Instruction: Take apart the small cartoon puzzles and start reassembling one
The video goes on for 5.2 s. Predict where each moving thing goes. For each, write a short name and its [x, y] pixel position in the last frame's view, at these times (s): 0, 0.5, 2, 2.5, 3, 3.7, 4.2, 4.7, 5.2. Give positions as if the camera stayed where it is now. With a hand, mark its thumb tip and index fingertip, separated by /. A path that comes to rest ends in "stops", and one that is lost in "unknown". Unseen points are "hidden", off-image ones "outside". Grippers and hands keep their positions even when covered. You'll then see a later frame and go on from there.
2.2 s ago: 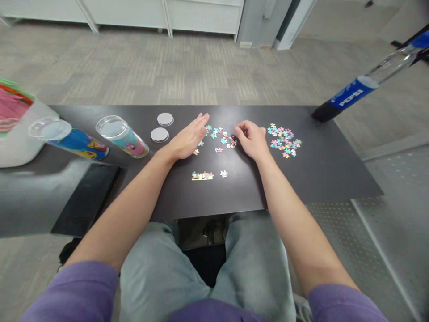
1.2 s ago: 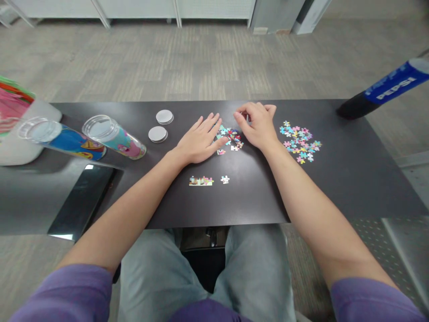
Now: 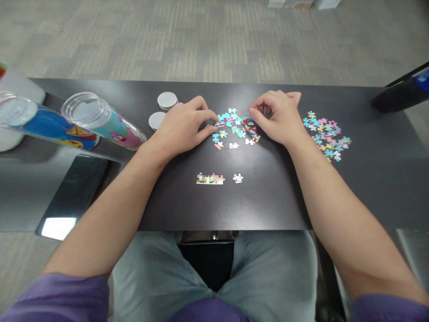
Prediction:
pink and white puzzle piece: [233, 146] [233, 146] [236, 124] [240, 129] [248, 163] [245, 178] stops
left hand: [212, 126]/[217, 122] [211, 124]/[216, 124] [243, 127]/[230, 122] [232, 141]/[233, 127] [227, 134]/[227, 130] [222, 126]/[218, 119] [218, 125]/[217, 119] [222, 122]/[217, 118] unknown
right hand: [245, 107]/[250, 114] [245, 108]/[249, 114] [232, 125]/[240, 126] [228, 131]/[244, 131] [244, 160]/[250, 161] [248, 169]/[250, 176] [247, 170]/[251, 175] stops

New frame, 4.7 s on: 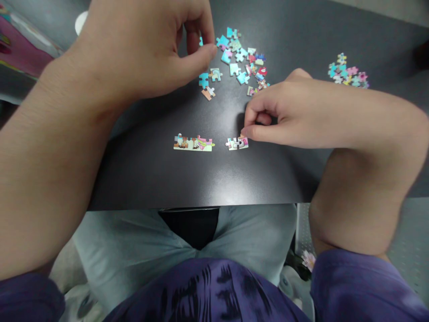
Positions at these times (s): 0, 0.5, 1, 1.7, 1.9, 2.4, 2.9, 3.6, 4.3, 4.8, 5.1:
right hand: [248, 132]/[253, 140] [247, 130]/[255, 141] [250, 132]/[252, 141] [258, 130]/[267, 133] [242, 143]/[256, 136] [241, 139]/[249, 130] [241, 138]/[250, 130] [281, 67]/[287, 64] [261, 80]/[265, 80] [259, 91]/[268, 87] [256, 93]/[265, 89]

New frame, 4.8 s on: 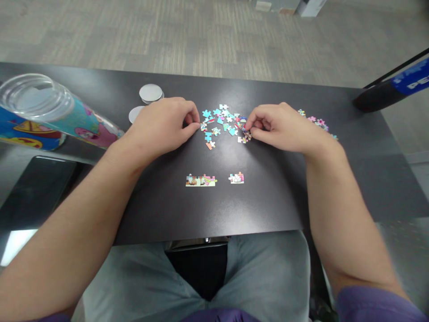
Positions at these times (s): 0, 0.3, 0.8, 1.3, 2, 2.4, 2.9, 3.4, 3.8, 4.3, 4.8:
pink and white puzzle piece: [241, 178] [241, 178] [241, 178] [241, 178] [241, 178] [241, 178] [241, 178] [241, 178] [238, 177] [239, 173] [237, 169]
yellow and pink puzzle piece: [241, 140] [241, 140] [236, 148] [236, 149] [232, 154] [222, 170] [221, 176] stops
left hand: [202, 130]/[198, 129] [208, 143]/[204, 136] [208, 138]/[207, 137] [212, 151]/[200, 140] [216, 171]/[200, 154] [218, 168]/[201, 151] [214, 170]/[207, 152] [215, 169]/[203, 151] [218, 172]/[208, 152] [222, 168]/[205, 155] [221, 168]/[209, 156]
right hand: [246, 140]/[251, 137] [244, 141]/[250, 138] [236, 151]/[236, 148] [236, 153]/[237, 149] [233, 163]/[234, 154] [223, 176]/[223, 171] [222, 180]/[224, 175] [225, 173]/[227, 170] [231, 175]/[236, 167] [235, 172]/[236, 173] [236, 167]/[231, 169]

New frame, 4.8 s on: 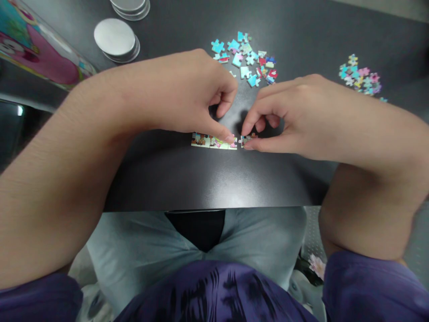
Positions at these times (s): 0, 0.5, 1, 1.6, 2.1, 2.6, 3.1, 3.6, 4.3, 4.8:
pink and white puzzle piece: [253, 139] [252, 139] [252, 138] [252, 137] [253, 142] [253, 145] [252, 143] [253, 143] [250, 149] [251, 149]
white and pale blue puzzle piece: [245, 140] [244, 141] [244, 141] [243, 140] [244, 144] [243, 145] [243, 144] [243, 144] [243, 149] [243, 149]
left hand: [236, 135]/[218, 120] [225, 139]/[214, 120] [227, 138]/[216, 122] [228, 136]/[216, 124] [239, 137]/[221, 127] [238, 137]/[222, 128] [235, 137]/[223, 128] [232, 137]/[219, 127] [223, 124]/[214, 115] [217, 89]/[209, 77]
right hand: [252, 137]/[246, 139] [251, 138]/[246, 143] [250, 139]/[248, 141] [247, 139]/[248, 141] [259, 130]/[260, 134] [260, 138]/[256, 141] [258, 141]/[256, 140] [257, 146]/[257, 138] [250, 145]/[254, 138] [263, 97]/[273, 95]

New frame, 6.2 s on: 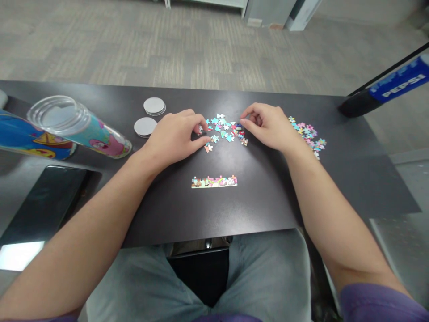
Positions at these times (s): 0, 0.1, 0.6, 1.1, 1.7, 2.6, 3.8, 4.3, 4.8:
left hand: [205, 138]/[205, 133] [205, 137]/[204, 133] [198, 127]/[206, 124] [194, 126]/[198, 126] [188, 123]/[198, 126] [193, 127]/[204, 129] [201, 132]/[207, 132] [199, 132]/[202, 128] [196, 128]/[199, 125]
right hand: [238, 125]/[240, 123] [239, 126]/[240, 125] [242, 126]/[243, 124] [243, 127]/[243, 127] [237, 126]/[248, 126] [246, 125]/[248, 120] [241, 119]/[240, 112] [243, 121]/[240, 113] [239, 124]/[240, 116]

